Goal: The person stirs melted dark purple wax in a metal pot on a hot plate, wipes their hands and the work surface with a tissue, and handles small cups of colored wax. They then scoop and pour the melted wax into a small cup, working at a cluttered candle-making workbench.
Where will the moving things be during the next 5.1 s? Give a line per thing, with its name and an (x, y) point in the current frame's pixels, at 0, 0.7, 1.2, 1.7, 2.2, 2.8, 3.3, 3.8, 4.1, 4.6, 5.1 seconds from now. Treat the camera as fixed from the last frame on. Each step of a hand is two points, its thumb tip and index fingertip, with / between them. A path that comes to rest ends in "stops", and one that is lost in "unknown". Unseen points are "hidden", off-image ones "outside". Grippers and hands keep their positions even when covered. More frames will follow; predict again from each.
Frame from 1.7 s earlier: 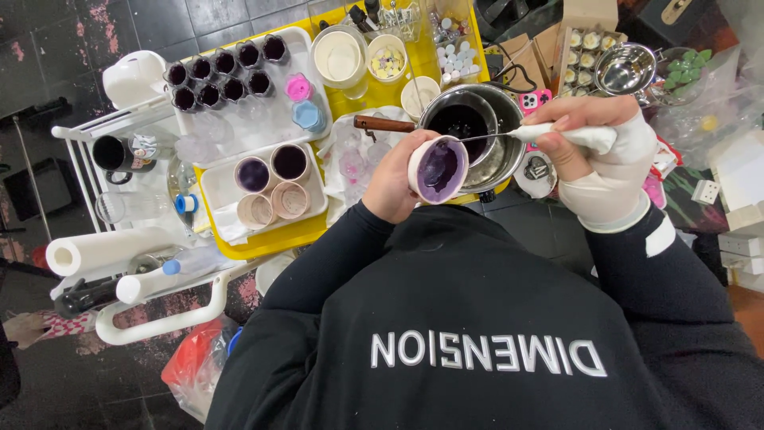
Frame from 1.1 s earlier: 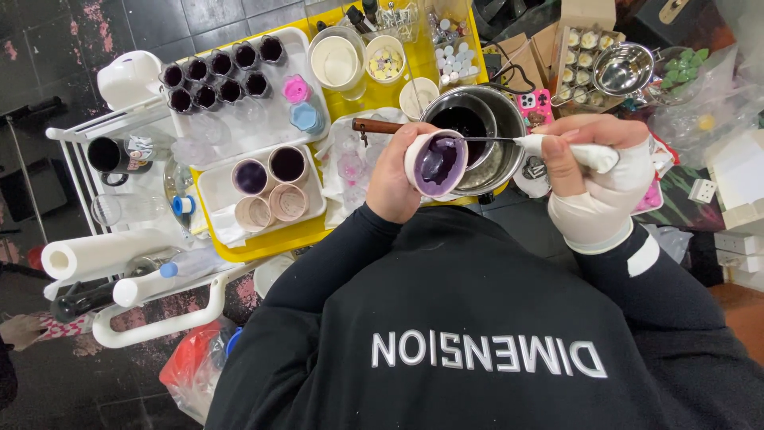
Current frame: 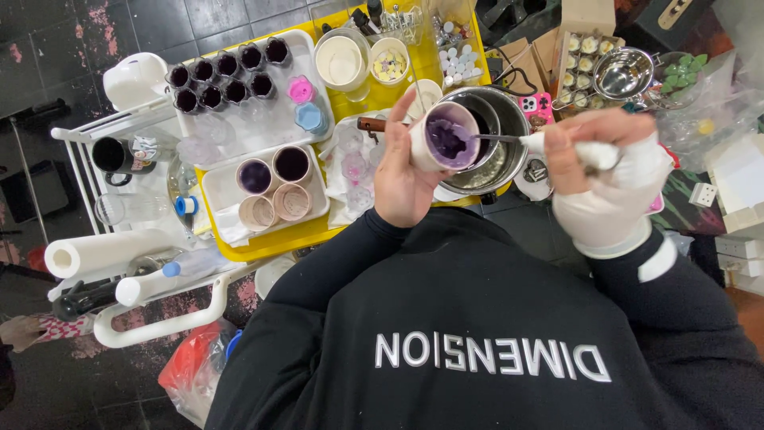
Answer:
paper cup with purple wax: (446, 137) (447, 154) (425, 142) (412, 135) (412, 129) (401, 129) (424, 140) (426, 164) (434, 168) (443, 179) (439, 168)
white-handled metal spatula: (535, 142) (531, 144) (502, 172) (499, 169) (495, 166) (479, 156) (486, 153) (486, 178) (488, 195) (503, 161) (513, 173)
left hand: (388, 128)/(407, 94) (417, 128)/(446, 125) (390, 124)/(407, 116) (362, 130)/(376, 116) (362, 135)/(372, 114) (367, 154)/(370, 126) (370, 132)/(398, 119) (401, 136)/(430, 133) (408, 134)/(446, 141) (429, 142)/(460, 163) (414, 139)/(445, 143)
right hand: (553, 138)/(583, 142) (536, 137)/(566, 134) (511, 164)/(541, 166) (517, 154)/(543, 168) (513, 147)/(534, 169) (494, 133)/(520, 140) (492, 144)/(530, 144) (493, 208)/(523, 203) (502, 224)/(540, 220) (523, 186)/(547, 174) (531, 170)/(567, 165)

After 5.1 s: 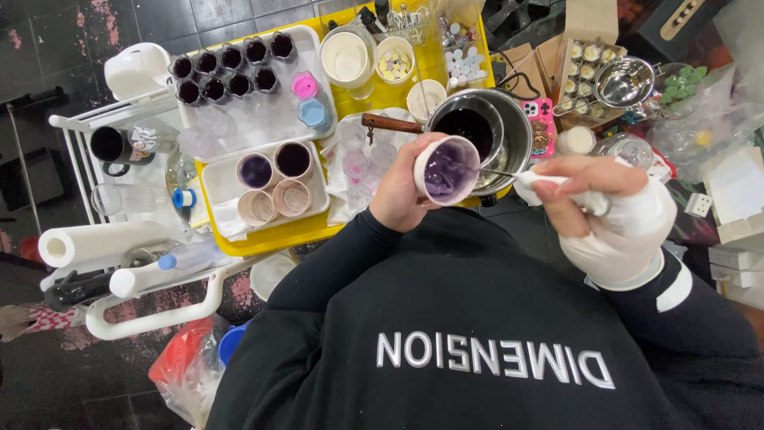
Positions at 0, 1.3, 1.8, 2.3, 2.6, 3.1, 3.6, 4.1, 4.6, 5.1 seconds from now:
paper cup with purple wax: (446, 171) (445, 164) (447, 158) (465, 137) (472, 130) (474, 132) (461, 131) (456, 129) (449, 128) (450, 126)
white-handled metal spatula: (525, 179) (525, 175) (513, 161) (526, 134) (518, 142) (515, 161) (505, 137) (514, 136) (522, 161) (538, 152)
left hand: (423, 141)/(454, 146) (418, 134)/(444, 132) (417, 126)/(447, 128) (454, 109)/(463, 103) (469, 115)/(471, 104) (473, 122)/(477, 111) (453, 116)/(463, 103) (447, 116)/(456, 103) (441, 113)/(448, 101) (442, 111)/(449, 98)
right hand: (544, 176)/(580, 173) (538, 184)/(573, 189) (525, 175)/(550, 185) (547, 133)/(566, 133) (537, 137)/(554, 137) (517, 168)/(532, 175) (512, 127)/(527, 125) (525, 142)/(542, 134) (537, 182)/(545, 177) (555, 174)/(570, 173)

